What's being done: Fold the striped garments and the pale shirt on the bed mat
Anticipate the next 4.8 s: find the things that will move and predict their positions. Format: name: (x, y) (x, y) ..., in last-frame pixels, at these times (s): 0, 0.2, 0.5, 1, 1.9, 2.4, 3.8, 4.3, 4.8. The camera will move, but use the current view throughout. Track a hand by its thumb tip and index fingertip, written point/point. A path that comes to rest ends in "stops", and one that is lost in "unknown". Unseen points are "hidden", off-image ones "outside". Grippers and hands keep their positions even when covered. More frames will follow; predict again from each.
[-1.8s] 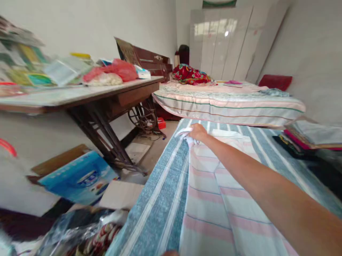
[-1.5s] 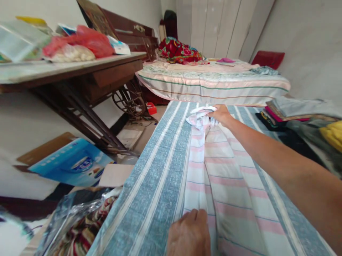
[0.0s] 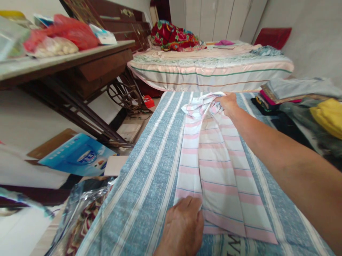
white shirt with pink stripes: (215, 144) (215, 144) (214, 146) (215, 146) (214, 150) (216, 156) (218, 153) (219, 153) (221, 153)
left hand: (196, 213)/(201, 216) (200, 215)/(205, 213) (207, 218)/(204, 221) (194, 210)/(198, 213) (172, 206)/(172, 199) (170, 206)/(173, 202) (176, 203)/(175, 189) stops

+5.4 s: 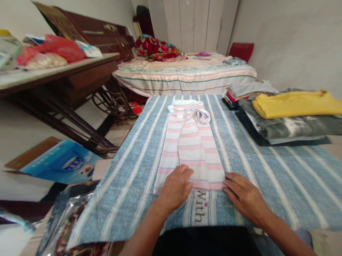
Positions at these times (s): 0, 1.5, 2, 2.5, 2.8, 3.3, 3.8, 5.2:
left hand: (190, 184)/(195, 177) (202, 176)/(206, 178) (204, 179)/(208, 180) (201, 183)/(207, 182) (200, 182)/(210, 177) (203, 178)/(210, 167) (199, 171)/(204, 165) (199, 178)/(198, 168)
right hand: (228, 188)/(223, 183) (226, 187)/(224, 180) (229, 181)/(222, 171) (229, 185)/(216, 175) (228, 188)/(216, 174) (209, 202)/(205, 181) (212, 165)/(210, 153) (198, 150)/(201, 138)

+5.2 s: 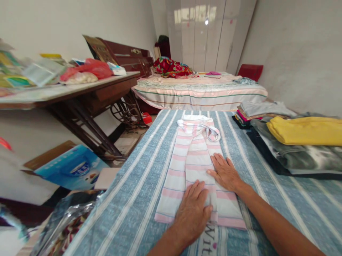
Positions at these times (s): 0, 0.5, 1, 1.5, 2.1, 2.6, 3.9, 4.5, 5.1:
white shirt with pink stripes: (198, 159) (198, 159) (198, 159) (198, 159) (198, 159) (197, 149) (197, 149) (199, 149) (201, 149)
left hand: (208, 206)/(208, 193) (186, 172)/(177, 160) (189, 143)/(183, 138) (190, 143)/(184, 137) (182, 134)/(183, 131) stops
right hand: (207, 170)/(211, 156) (201, 158)/(206, 148) (197, 157)/(202, 148) (199, 158)/(203, 148) (208, 143)/(208, 138) (218, 118)/(218, 122) (179, 122)/(180, 120) unknown

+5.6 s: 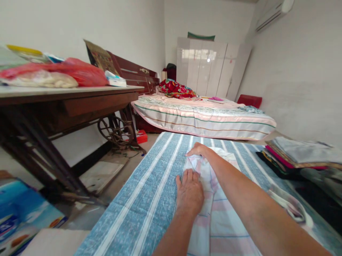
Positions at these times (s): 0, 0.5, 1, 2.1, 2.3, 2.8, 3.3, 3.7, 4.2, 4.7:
left hand: (198, 182)/(198, 174) (197, 182)/(193, 172) (196, 186)/(196, 175) (197, 186)/(197, 175) (196, 186)/(195, 173) (193, 182)/(192, 173) (193, 171)/(194, 170) (194, 159)/(196, 156) (203, 163)/(198, 158) (193, 159)/(193, 153)
right hand: (188, 148)/(190, 148) (191, 148)/(191, 149) (190, 148)/(192, 148) (187, 155)/(187, 152) (187, 155)/(187, 151) (220, 164)/(216, 162) (262, 197)/(261, 197) (272, 194)/(272, 203) unknown

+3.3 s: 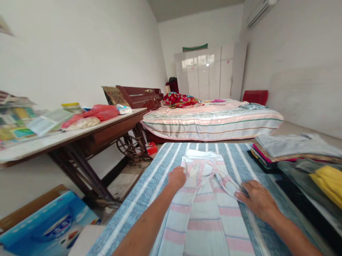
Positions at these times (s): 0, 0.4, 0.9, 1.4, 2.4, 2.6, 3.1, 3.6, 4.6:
white shirt with pink stripes: (205, 199) (206, 195) (206, 197) (205, 197) (205, 195) (203, 196) (202, 194) (201, 192) (201, 191)
left hand: (184, 174)/(187, 173) (187, 164)/(190, 161) (194, 166)/(192, 163) (187, 164)/(188, 159) (190, 163)/(195, 162) (188, 159)/(193, 155) (193, 163)/(197, 163) (213, 158)/(215, 158) (217, 162)/(220, 162)

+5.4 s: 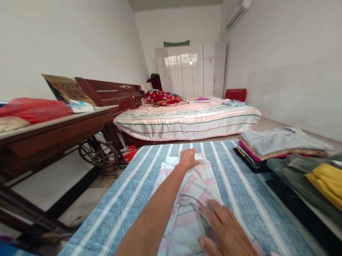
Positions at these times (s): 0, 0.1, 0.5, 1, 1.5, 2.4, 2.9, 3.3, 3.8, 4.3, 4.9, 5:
left hand: (199, 163)/(196, 153) (200, 166)/(196, 155) (197, 170)/(198, 156) (191, 181)/(196, 175) (191, 168)/(194, 162) (173, 164)/(172, 157) (174, 158)/(173, 155) (172, 164)/(169, 161) (171, 161)/(168, 160) (173, 160)/(170, 158) (174, 160)/(175, 158) (174, 160)/(174, 158)
right hand: (203, 236)/(202, 210) (207, 224)/(204, 203) (207, 171)/(206, 164) (206, 174)/(199, 173) (203, 167)/(200, 163) (192, 161)/(193, 155) (180, 158)/(180, 157) (180, 156)/(182, 155) (177, 155)/(182, 153) stops

